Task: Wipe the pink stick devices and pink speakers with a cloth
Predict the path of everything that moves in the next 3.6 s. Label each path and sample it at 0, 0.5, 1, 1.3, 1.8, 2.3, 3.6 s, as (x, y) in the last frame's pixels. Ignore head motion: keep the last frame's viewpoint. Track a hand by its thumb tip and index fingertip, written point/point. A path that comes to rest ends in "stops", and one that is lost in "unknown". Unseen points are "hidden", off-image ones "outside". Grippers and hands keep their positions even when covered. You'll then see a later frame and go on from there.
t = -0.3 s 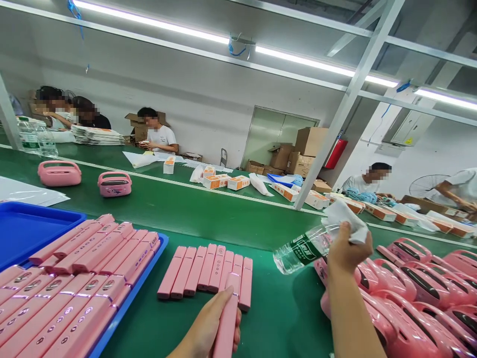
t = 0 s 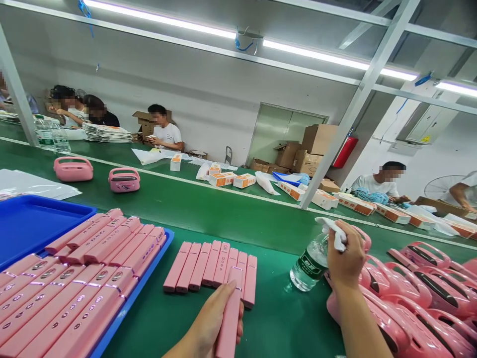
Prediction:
pink stick device: (230, 314) (231, 311) (222, 316) (218, 319) (223, 306) (214, 312) (229, 296)
white cloth: (334, 233) (323, 221) (225, 307) (226, 304) (246, 276) (225, 306) (241, 273)
left hand: (236, 278)/(240, 302) (225, 269)/(243, 305) (215, 263)/(245, 273) (213, 261)/(239, 269) (206, 259)/(238, 278) (206, 258)/(238, 275) (228, 268)/(238, 272)
right hand: (331, 228)/(332, 220) (320, 222)/(311, 217) (230, 314)/(215, 289) (230, 316)/(216, 283) (243, 277)/(231, 256) (224, 317)/(212, 290) (241, 288)/(232, 261)

